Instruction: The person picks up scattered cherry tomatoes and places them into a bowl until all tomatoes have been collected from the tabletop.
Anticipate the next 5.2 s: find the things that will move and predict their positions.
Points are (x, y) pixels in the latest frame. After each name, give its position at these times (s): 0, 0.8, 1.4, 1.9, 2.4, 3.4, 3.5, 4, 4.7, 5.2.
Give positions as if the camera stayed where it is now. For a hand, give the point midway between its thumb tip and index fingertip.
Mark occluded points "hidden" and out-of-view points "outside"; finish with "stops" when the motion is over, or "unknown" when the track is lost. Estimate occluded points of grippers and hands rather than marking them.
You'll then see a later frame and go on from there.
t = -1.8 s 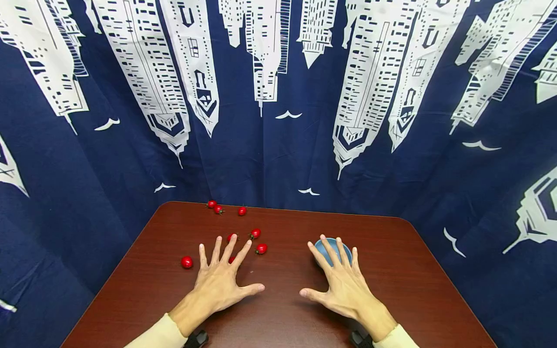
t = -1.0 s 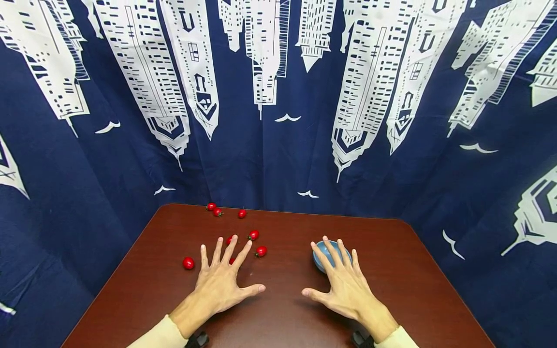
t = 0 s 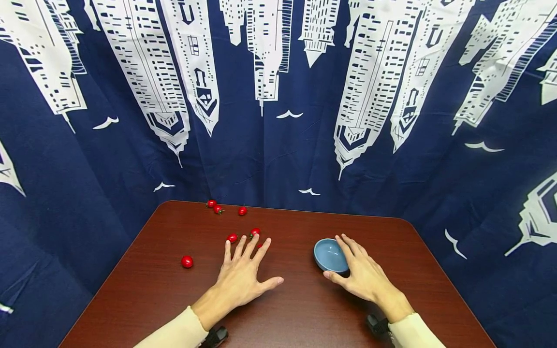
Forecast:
small blue bowl: (332, 256) (332, 257) (322, 261) (308, 268) (293, 275) (288, 277) (288, 277) (295, 278) stops
left hand: (282, 257) (306, 260) (310, 262) (301, 267) (286, 275) (276, 275) (273, 273) (247, 255) (207, 258) (190, 266)
right hand: (336, 253) (340, 255) (330, 261) (317, 268) (301, 274) (295, 276) (295, 276) (297, 277) (302, 278) (303, 277)

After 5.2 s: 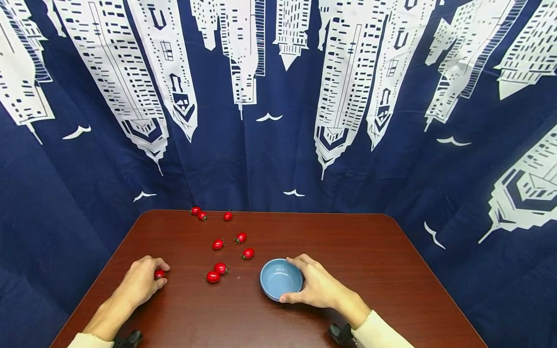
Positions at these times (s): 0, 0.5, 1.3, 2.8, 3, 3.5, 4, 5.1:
red cherry tomato: (160, 275) (172, 266) (203, 257) (266, 264) (270, 266) (273, 268) (281, 276) (281, 276)
left hand: (173, 275) (186, 268) (215, 260) (277, 268) (280, 269) (284, 269) (283, 267) (262, 249)

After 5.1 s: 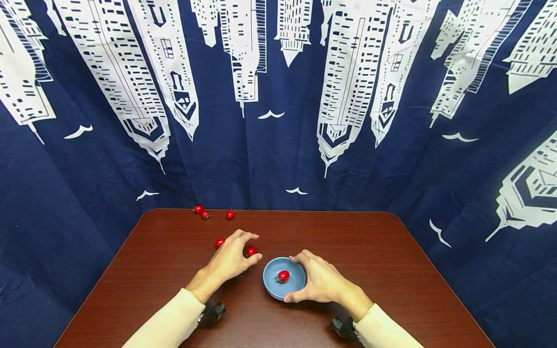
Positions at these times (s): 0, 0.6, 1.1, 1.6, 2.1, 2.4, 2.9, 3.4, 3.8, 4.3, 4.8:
red cherry tomato: (252, 251) (251, 253) (251, 254) (251, 254) (257, 251) (262, 253) (278, 261) (286, 267) (287, 284) stops
left hand: (265, 247) (259, 252) (259, 253) (259, 254) (264, 253) (271, 254) (288, 263) (295, 268) (298, 269) (296, 268) (287, 264)

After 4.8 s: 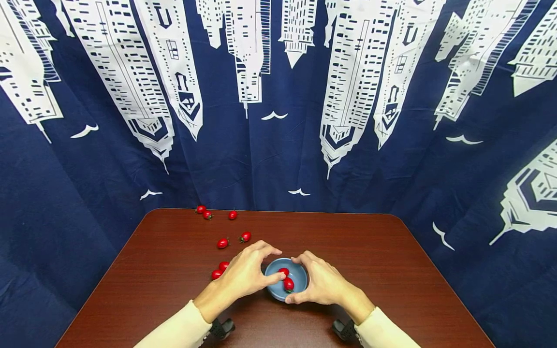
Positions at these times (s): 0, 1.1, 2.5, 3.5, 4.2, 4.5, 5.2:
red cherry tomato: (218, 276) hidden (218, 275) (218, 274) (231, 269) (240, 266) (261, 264)
left hand: (289, 265) (250, 264) (227, 278) (228, 276) (241, 270) (250, 268) (271, 266)

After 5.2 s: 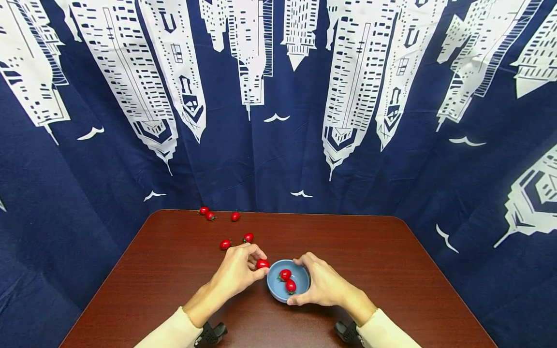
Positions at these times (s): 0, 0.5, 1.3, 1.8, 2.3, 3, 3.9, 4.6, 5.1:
red cherry tomato: (263, 265) (272, 268) (275, 270) (284, 286) stops
left hand: (273, 267) (281, 269) (286, 272) (288, 268) (285, 267) (265, 263) (243, 269) stops

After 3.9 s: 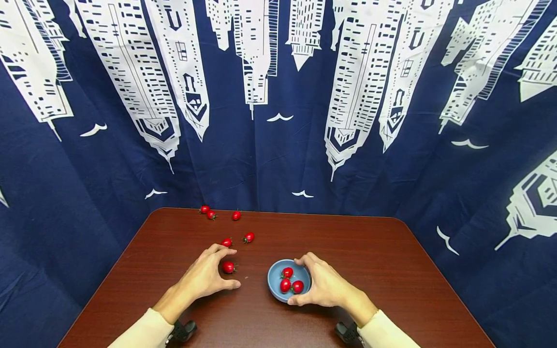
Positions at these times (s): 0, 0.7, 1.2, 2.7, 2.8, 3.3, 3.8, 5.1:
red cherry tomato: (228, 268) (228, 268) (230, 269) (253, 264) (256, 264) (270, 263) (275, 265) (280, 279)
left hand: (244, 268) (244, 269) (240, 271) (264, 267) (267, 266) (282, 265) (287, 267) (292, 268)

